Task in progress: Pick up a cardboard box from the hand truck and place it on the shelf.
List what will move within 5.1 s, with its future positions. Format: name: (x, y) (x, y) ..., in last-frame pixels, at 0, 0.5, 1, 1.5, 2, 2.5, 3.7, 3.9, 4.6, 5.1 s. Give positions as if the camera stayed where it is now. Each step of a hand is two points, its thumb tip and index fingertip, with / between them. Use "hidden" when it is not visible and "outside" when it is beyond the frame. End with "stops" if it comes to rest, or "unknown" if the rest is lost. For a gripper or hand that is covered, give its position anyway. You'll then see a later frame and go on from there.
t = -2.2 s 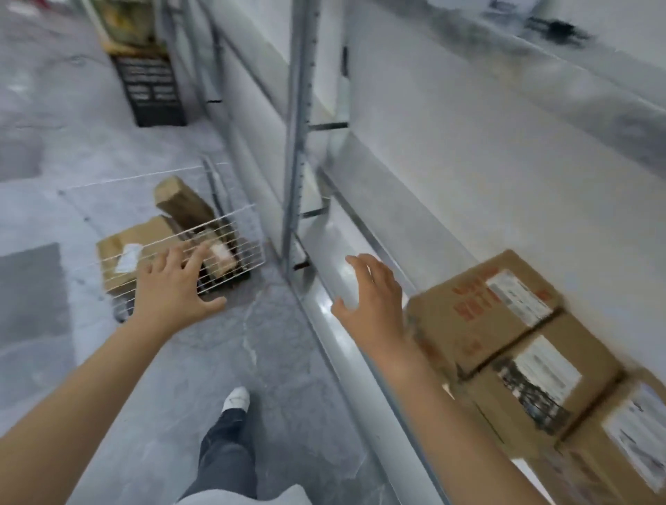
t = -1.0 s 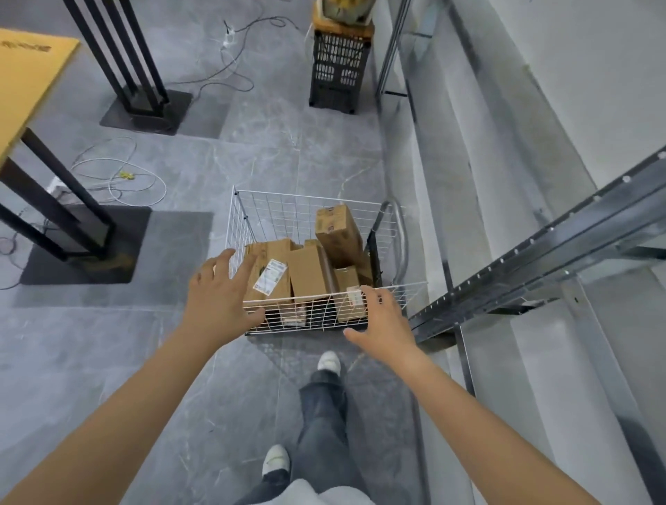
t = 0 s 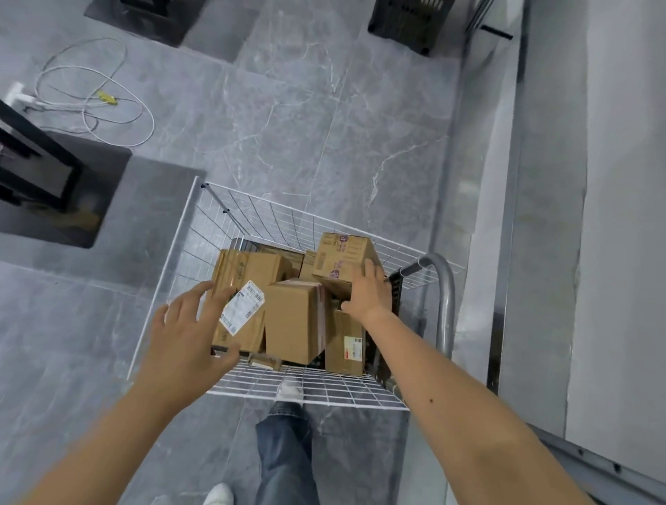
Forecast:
long cardboard box with purple-printed tape: (344, 262) (341, 263) (342, 288) (313, 324) outside hidden hidden hidden hidden hidden
left hand: (240, 345)/(232, 295) (256, 321)/(245, 277) (281, 314)/(266, 283) (253, 336)/(274, 333) unknown
right hand: (343, 301)/(355, 263) (340, 290)/(354, 235) (340, 327)/(365, 257) (298, 423)/(325, 355) unknown

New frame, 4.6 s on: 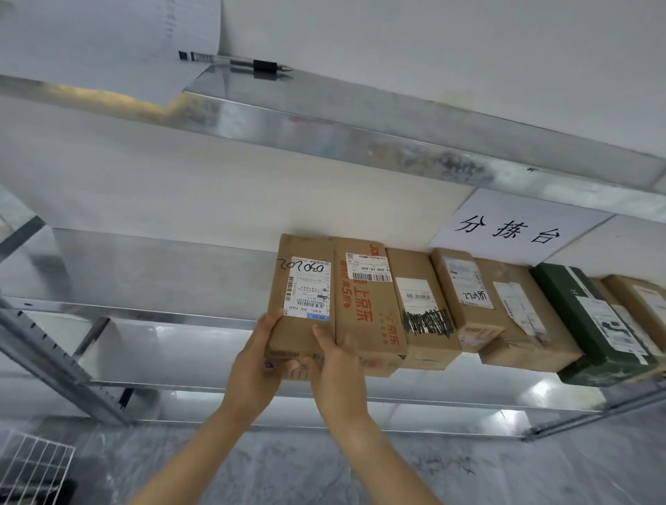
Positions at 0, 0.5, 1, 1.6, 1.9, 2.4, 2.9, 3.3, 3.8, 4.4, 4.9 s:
long cardboard box with purple-printed tape: (302, 302) (305, 288) stops
left hand: (291, 366)/(284, 311) (300, 342)/(286, 291) (296, 341)/(287, 290) (192, 429)/(133, 399) outside outside outside outside outside outside outside
right hand: (309, 351)/(314, 317) (313, 349)/(315, 315) (317, 331)/(315, 304) (286, 381)/(274, 340) outside/(119, 467) outside outside outside outside outside outside

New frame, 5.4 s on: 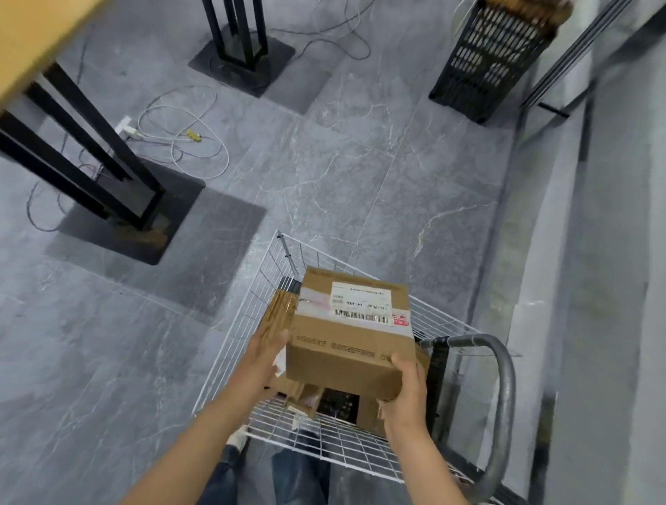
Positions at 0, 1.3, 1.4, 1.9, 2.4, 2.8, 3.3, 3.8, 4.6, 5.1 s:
square cardboard box with white and red tape: (350, 331) outside hidden hidden hidden hidden hidden hidden hidden hidden

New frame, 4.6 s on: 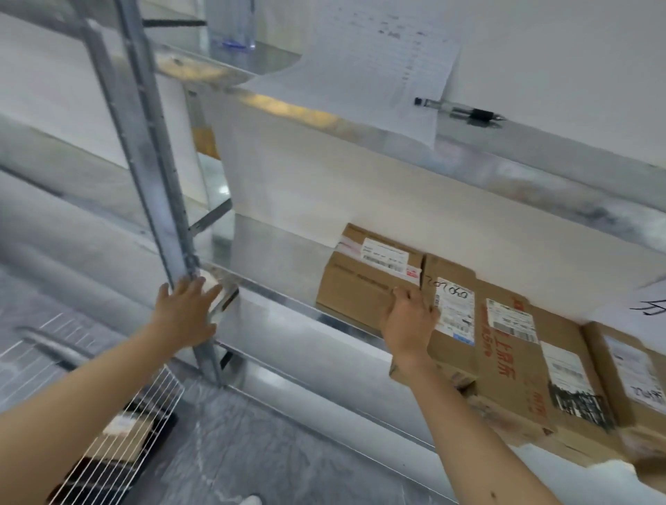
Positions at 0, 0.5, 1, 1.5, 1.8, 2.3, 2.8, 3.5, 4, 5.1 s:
left hand: (220, 320)/(222, 277) (74, 421)/(35, 359) outside outside outside outside outside outside outside outside
right hand: (395, 310)/(396, 296) (247, 349)/(246, 310) (39, 436)/(35, 381) outside outside outside outside/(34, 490) outside/(30, 500) outside outside

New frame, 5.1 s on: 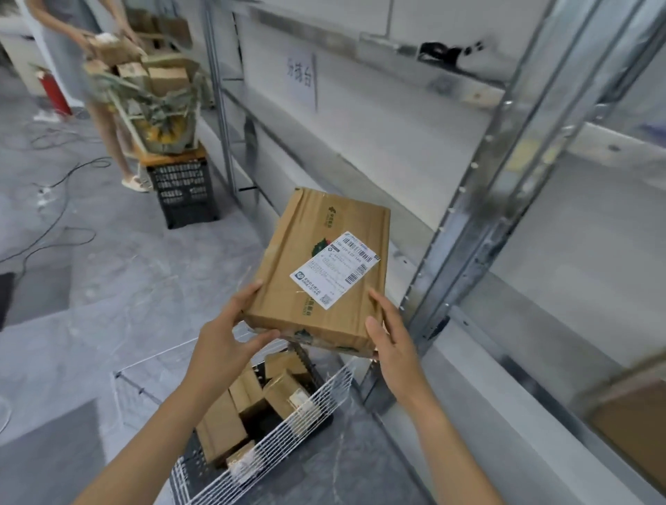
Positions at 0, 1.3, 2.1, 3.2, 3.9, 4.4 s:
wide flat cardboard box with diagonal label: (324, 271) (578, 355) (569, 353) (577, 364) stops
left hand: (281, 336)/(263, 283) (507, 365)/(524, 328) (497, 371)/(501, 332) (280, 430)/(242, 369) (189, 434)/(157, 399) (215, 442)/(189, 425)
right hand: (365, 313)/(365, 287) (589, 418)/(625, 394) (578, 421)/(603, 399) (382, 409)/(393, 368) (257, 387)/(267, 365) (255, 404)/(263, 384)

